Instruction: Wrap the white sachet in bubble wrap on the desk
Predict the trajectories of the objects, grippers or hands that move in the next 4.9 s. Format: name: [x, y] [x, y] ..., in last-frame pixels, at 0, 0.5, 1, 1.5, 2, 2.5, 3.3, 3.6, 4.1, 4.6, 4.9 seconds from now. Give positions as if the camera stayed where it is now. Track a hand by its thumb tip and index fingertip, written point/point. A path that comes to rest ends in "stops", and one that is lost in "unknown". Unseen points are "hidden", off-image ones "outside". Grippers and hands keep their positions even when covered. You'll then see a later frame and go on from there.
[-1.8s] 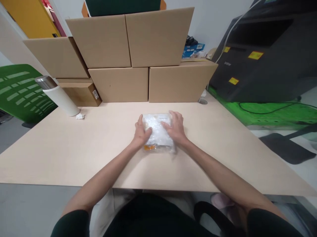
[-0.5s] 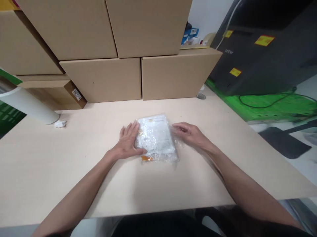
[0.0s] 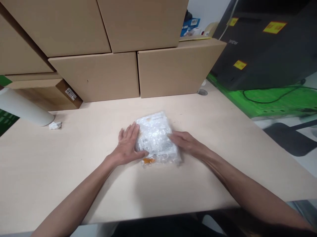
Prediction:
white sachet with yellow circles: [155, 135] [155, 137] [154, 134] [154, 140] [153, 148] [167, 163] [159, 172] [139, 172] [147, 170] [147, 170] [150, 168]
clear bubble wrap sheet: [157, 139] [157, 143] [156, 139] [154, 139] [151, 142] [160, 152] [161, 154] [160, 141] [163, 136] [156, 135] [157, 134]
left hand: [146, 152]/[139, 124] [144, 156]/[138, 123] [146, 154]/[140, 123] [140, 136]/[133, 134] [133, 129]/[134, 122] [162, 156]/[152, 125] [178, 188]/[169, 147] [122, 165]/[124, 156] [135, 171]/[142, 164] [114, 166]/[116, 165] [135, 155]/[130, 161]
right hand: [168, 136]/[163, 140] [167, 142]/[162, 125] [166, 141]/[162, 127] [167, 141]/[169, 135] [175, 131]/[165, 134] [163, 155]/[157, 144] [163, 156]/[157, 146] [174, 137]/[176, 131] [182, 130]/[181, 124] [184, 129]/[184, 123] [184, 128]/[184, 125]

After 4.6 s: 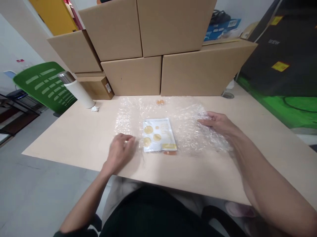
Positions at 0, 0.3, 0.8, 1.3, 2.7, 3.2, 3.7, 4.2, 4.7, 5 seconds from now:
white sachet with yellow circles: [158, 135] [159, 136] [127, 132] [126, 133] [151, 128] [172, 127] [188, 120] [191, 130] [175, 126] [169, 123]
clear bubble wrap sheet: [169, 127] [170, 126] [169, 129] [170, 127] [173, 121] [179, 123] [185, 117] [185, 126] [174, 131] [172, 128]
left hand: [132, 138]/[133, 140] [149, 136]/[144, 141] [119, 133]/[116, 137] [119, 133]/[117, 132] [153, 130]/[151, 121] [164, 118]/[166, 112] [194, 130]/[197, 122] [185, 121]/[185, 108] [164, 117]/[159, 109] [160, 115]/[158, 109]
right hand: [197, 122]/[198, 117] [197, 121]/[198, 119] [198, 123]/[199, 120] [207, 114]/[213, 108] [157, 127]/[156, 129] [173, 118]/[168, 120] [202, 114]/[199, 117] [183, 115]/[185, 113] [179, 109]/[182, 112] [176, 113]/[175, 108]

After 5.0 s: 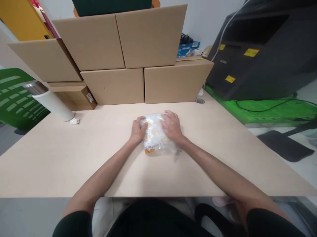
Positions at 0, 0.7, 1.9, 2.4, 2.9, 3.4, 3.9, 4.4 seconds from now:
white sachet with yellow circles: [157, 130] [157, 132] [155, 127] [133, 121] [137, 124] [137, 126] [137, 126] [134, 126]
clear bubble wrap sheet: [159, 135] [160, 140] [158, 131] [149, 122] [148, 124] stops
left hand: [147, 124]/[144, 117] [150, 146]/[148, 122] [151, 139]/[157, 129] [121, 123]/[114, 118] [100, 124]/[88, 115] [110, 124]/[112, 125] [118, 127]/[118, 136] [127, 127]/[123, 131]
right hand: [161, 121]/[159, 115] [167, 145]/[162, 122] [164, 123]/[165, 122] [166, 122]/[170, 122] [174, 120]/[178, 119] [173, 124]/[177, 124] stops

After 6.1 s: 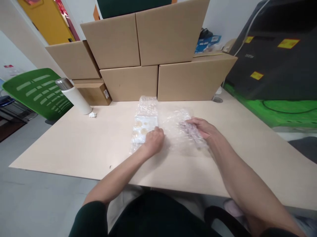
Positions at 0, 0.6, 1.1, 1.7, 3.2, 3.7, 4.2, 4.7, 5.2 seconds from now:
white sachet with yellow circles: [146, 129] [145, 128] [164, 130] [176, 124] [166, 126] [166, 123] [165, 124] [164, 124] [163, 121]
clear bubble wrap sheet: [166, 126] [164, 127] [170, 126] [177, 122] [168, 131] [169, 130] [168, 130] [167, 129] [164, 126]
left hand: [161, 139]/[159, 135] [158, 139]/[155, 134] [157, 121]/[160, 119] [184, 139]/[185, 131] unknown
right hand: [185, 122]/[192, 121] [150, 126]/[151, 132] [164, 119]/[158, 124] [180, 111]/[180, 113] [165, 118]/[166, 111] [166, 122]/[167, 110] [166, 122]/[168, 110] [169, 119]/[169, 110] [169, 131]/[170, 111]

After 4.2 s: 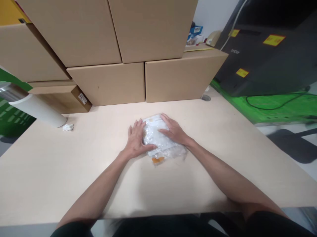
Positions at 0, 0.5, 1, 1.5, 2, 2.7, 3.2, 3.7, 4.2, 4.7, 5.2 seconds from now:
white sachet with yellow circles: [158, 134] [157, 133] [154, 130] [155, 129] [156, 130] [153, 130] [157, 128] [162, 127] [167, 126] [141, 139] [141, 139]
clear bubble wrap sheet: [161, 139] [160, 138] [157, 135] [157, 134] [157, 134] [157, 134] [156, 130] [164, 134] [155, 124] [152, 133] [146, 141]
left hand: [156, 147]/[146, 122] [149, 139]/[143, 124] [154, 148]/[144, 124] [156, 146]/[142, 123] [160, 149]/[145, 124] [161, 151]/[163, 139] [133, 125]/[140, 122] [144, 138]/[147, 127] [123, 140]/[121, 130] [105, 151]/[96, 146] [104, 161]/[102, 153]
right hand: [159, 130]/[159, 115] [162, 127]/[160, 115] [162, 142]/[161, 117] [164, 135]/[171, 119] [160, 137]/[166, 119] [174, 129]/[171, 124] [183, 132]/[175, 116] [184, 125]/[177, 118] [177, 137]/[178, 118] [184, 129]/[188, 113] [183, 129]/[183, 116]

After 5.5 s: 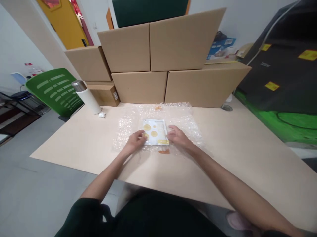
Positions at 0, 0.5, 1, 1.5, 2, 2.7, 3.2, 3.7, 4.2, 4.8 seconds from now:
white sachet with yellow circles: [156, 132] [134, 133] [131, 134] [148, 132] [153, 132] [183, 125] [181, 122] [184, 138] [177, 131] [176, 132]
clear bubble wrap sheet: [158, 129] [158, 129] [158, 129] [164, 127] [170, 126] [183, 123] [182, 120] [186, 142] [178, 135] [178, 135]
left hand: [146, 138]/[146, 132] [124, 141]/[123, 134] [121, 140]/[112, 133] [142, 130]/[148, 129] [155, 138]/[152, 130] [189, 136]/[190, 127] [192, 141]/[192, 131] [171, 126]/[173, 120] [169, 127]/[164, 117] [168, 144]/[167, 121]
right hand: [165, 136]/[167, 127] [141, 138]/[143, 130] [132, 142]/[132, 138] [153, 124]/[144, 132] [157, 130]/[158, 135] [191, 128]/[188, 126] [182, 119]/[187, 121] [192, 121]/[191, 123] [181, 129]/[184, 119] [181, 142]/[184, 121]

